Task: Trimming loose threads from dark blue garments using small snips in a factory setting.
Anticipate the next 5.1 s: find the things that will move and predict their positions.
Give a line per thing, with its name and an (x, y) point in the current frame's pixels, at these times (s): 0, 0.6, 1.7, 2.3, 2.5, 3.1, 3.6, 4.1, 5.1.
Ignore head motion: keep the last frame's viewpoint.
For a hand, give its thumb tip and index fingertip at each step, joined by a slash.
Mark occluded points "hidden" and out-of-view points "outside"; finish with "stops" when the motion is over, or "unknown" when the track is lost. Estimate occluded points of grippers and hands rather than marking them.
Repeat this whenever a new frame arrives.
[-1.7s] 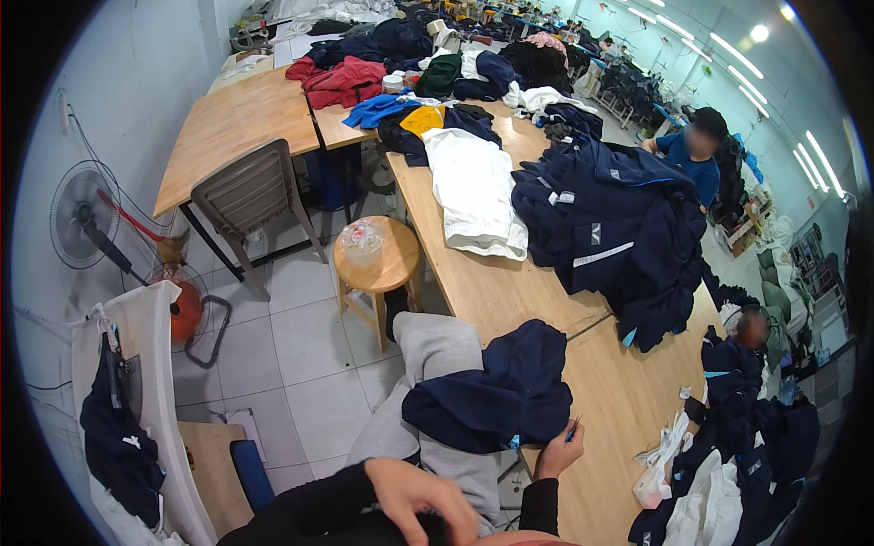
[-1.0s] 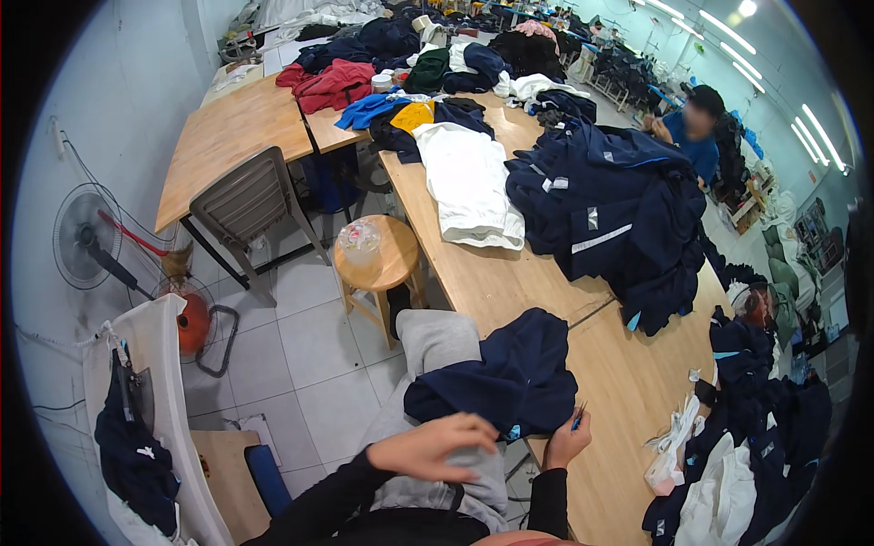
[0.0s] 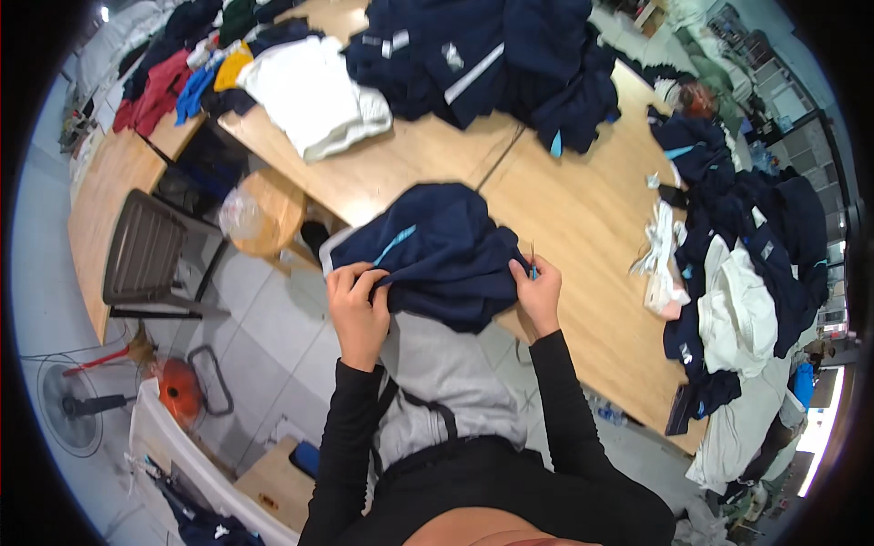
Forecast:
navy shorts with light blue stripes: (434, 257) (492, 270) (490, 274) (485, 285) (483, 286) (501, 279) (468, 303) (442, 330) (438, 329)
blue-handled thread snips: (533, 265) (568, 312) (507, 264) (592, 304) (563, 282) (648, 293) (573, 304) (638, 309) (647, 309)
left hand: (381, 288)/(382, 277) (437, 335)/(437, 318) (393, 359)/(394, 336) (472, 324)/(472, 289) (459, 313)/(460, 288) (396, 251)/(393, 225) (381, 299)/(392, 293) (315, 345)/(323, 345) (313, 344)/(315, 358)
right hand: (517, 259)/(522, 254) (562, 312)/(560, 299) (502, 272)/(511, 261) (566, 290)/(569, 294) (541, 277)/(560, 277) (627, 262)/(631, 239) (566, 295)/(562, 291) (613, 302)/(606, 293) (624, 296)/(616, 290)

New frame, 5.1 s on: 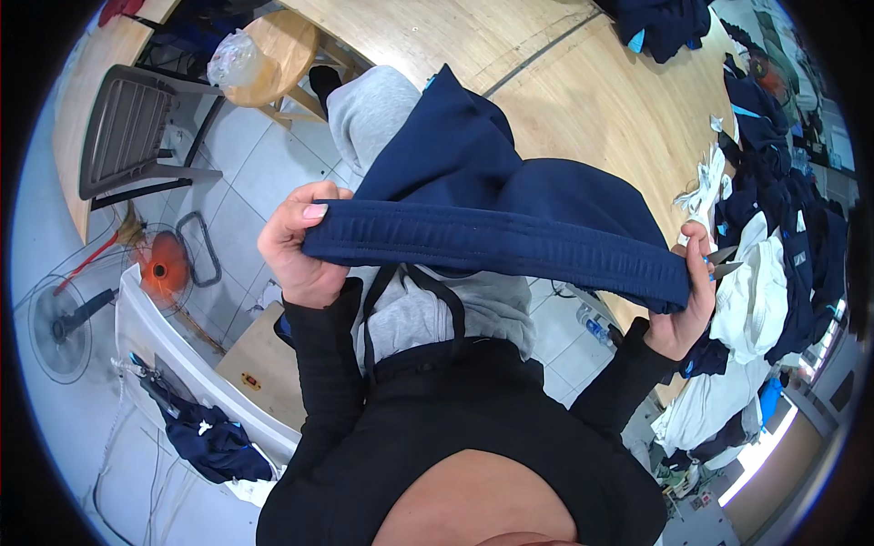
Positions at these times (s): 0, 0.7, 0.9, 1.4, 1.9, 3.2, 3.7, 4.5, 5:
navy shorts with light blue stripes: (489, 207) (511, 171) (508, 170) (506, 177) (468, 157) stops
blue-handled thread snips: (716, 263) (666, 253) (670, 256) (678, 251) (591, 217) (502, 219) (485, 215) (563, 226) (555, 210)
left hand: (306, 210)/(306, 228) (300, 172)/(398, 134) (300, 174)/(392, 141) (293, 175)/(374, 142) (326, 171)/(335, 166) (453, 216)/(446, 213) (450, 216)/(444, 214) (368, 204)/(361, 193) (474, 196)/(471, 181)
right hand: (697, 237)/(690, 226) (675, 226)/(671, 207) (679, 226)/(674, 212) (681, 231)/(678, 203) (586, 200)/(575, 179) (496, 226)/(513, 209) (484, 226)/(494, 213) (541, 222)/(558, 211) (538, 222)/(550, 209)

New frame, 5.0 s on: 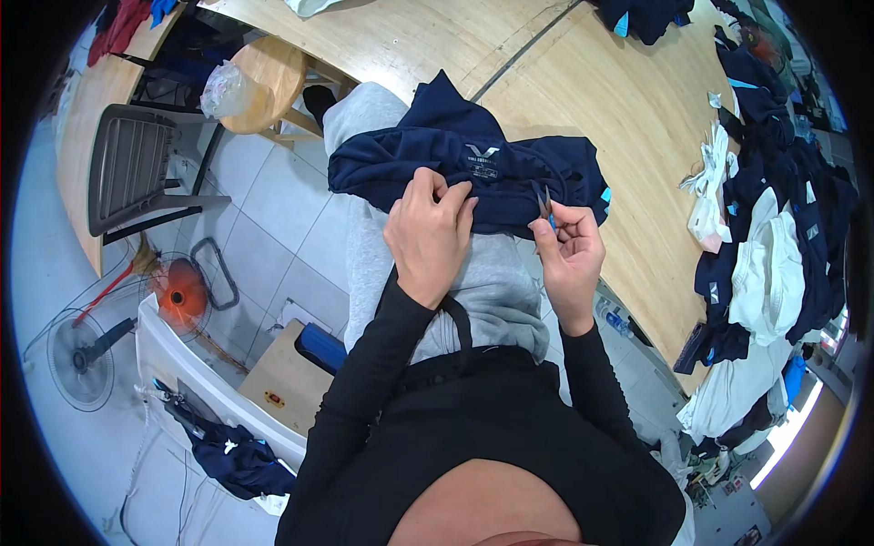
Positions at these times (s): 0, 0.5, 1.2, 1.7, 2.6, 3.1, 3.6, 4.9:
navy shorts with light blue stripes: (467, 164) (465, 166) (465, 164) (465, 170) (463, 168) (486, 202) (478, 207) (465, 207)
blue-handled thread snips: (548, 212) (511, 234) (477, 225) (633, 215) (658, 216) stops
left hand: (469, 204)/(465, 190) (449, 213)/(447, 211) (445, 221)/(443, 219) (257, 221)/(237, 211) (434, 214)/(446, 198) (415, 220)/(422, 210) (372, 207)/(360, 197) (379, 236)/(373, 204)
right hand: (536, 224)/(547, 210) (498, 237)/(515, 227) (478, 232)/(490, 219) (620, 206)/(633, 203) (488, 221)/(487, 190) (569, 230)/(568, 241) (567, 239)/(572, 247) (572, 237)/(551, 221)

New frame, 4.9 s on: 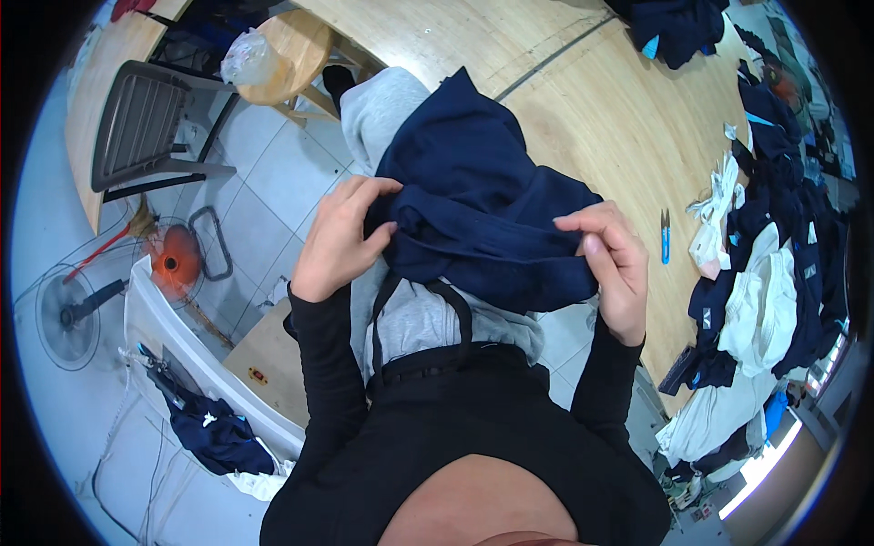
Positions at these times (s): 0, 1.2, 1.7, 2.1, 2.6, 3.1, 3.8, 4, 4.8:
blue-handled thread snips: (665, 236) (665, 236) (665, 236) (665, 236) (665, 236) (665, 236) (665, 236) (665, 236) (614, 226)
left hand: (391, 220)/(390, 187) (438, 242)/(445, 208) (454, 244)/(470, 232) (419, 220)/(403, 211) (442, 232)/(408, 180) (445, 255)/(407, 187) (479, 256)/(472, 231) (468, 244)/(457, 234) (455, 244)/(438, 236)
right hand: (584, 244)/(567, 226) (524, 266)/(536, 251) (531, 242)/(531, 250) (514, 241)/(520, 228) (484, 234)/(486, 239) (470, 265)/(490, 250) (494, 266)/(506, 262) (576, 217)/(583, 206) (620, 217)/(616, 199)

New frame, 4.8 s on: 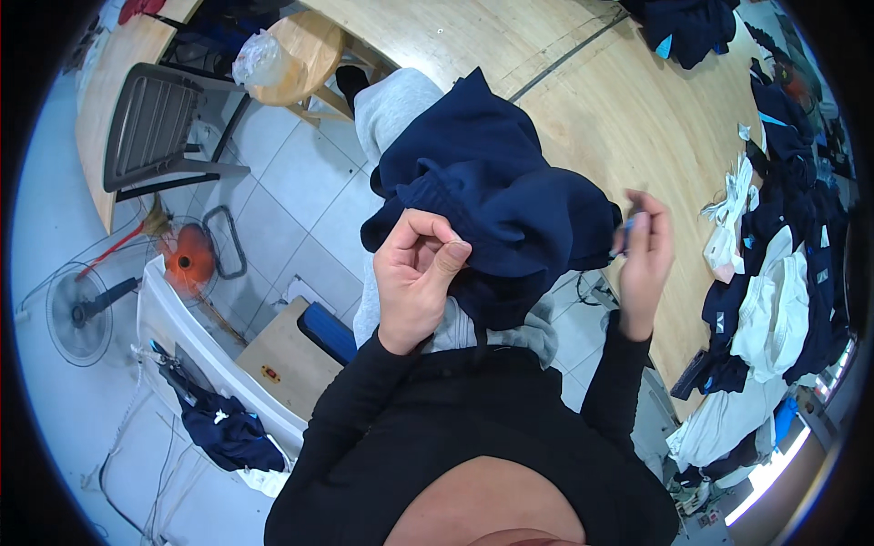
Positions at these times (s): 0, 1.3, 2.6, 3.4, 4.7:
navy shorts with light blue stripes: (489, 202) (482, 186) stops
blue-handled thread snips: (630, 229) (526, 246) (516, 275) (537, 277) (528, 252)
left hand: (470, 248)/(453, 240) (466, 245)/(443, 203) (488, 259)/(471, 215) (476, 255)/(451, 208) (476, 258)/(445, 207)
right hand: (635, 221)/(631, 202) (512, 249)/(540, 224) (507, 240)/(516, 233) (503, 251)/(521, 243) (499, 247)/(532, 238)

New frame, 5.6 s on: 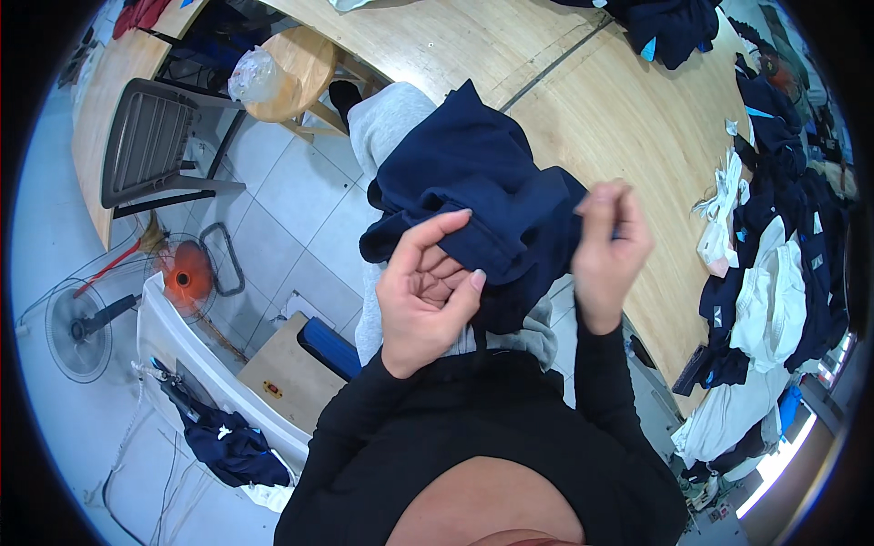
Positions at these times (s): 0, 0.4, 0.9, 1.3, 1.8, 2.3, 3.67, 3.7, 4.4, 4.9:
navy shorts with light blue stripes: (475, 202) (475, 193) (455, 209) (469, 198) (477, 208) stops
blue-handled thread snips: (564, 252) (583, 251) (557, 211) (610, 167) hidden hidden hidden hidden hidden hidden
left hand: (479, 277)/(456, 211) (465, 265)/(438, 190) (494, 215)/(473, 159) (506, 182)/(498, 150) (502, 183)/(495, 150) (497, 182)/(493, 151) stops
right hand: (574, 196)/(578, 195) (535, 232)/(547, 200) (533, 179)/(534, 186) (578, 165)/(579, 159) (662, 450)/(636, 464) (666, 472)/(629, 474) (689, 491)/(641, 479) (694, 489)/(644, 480) (695, 490)/(650, 505) (687, 491)/(640, 507)

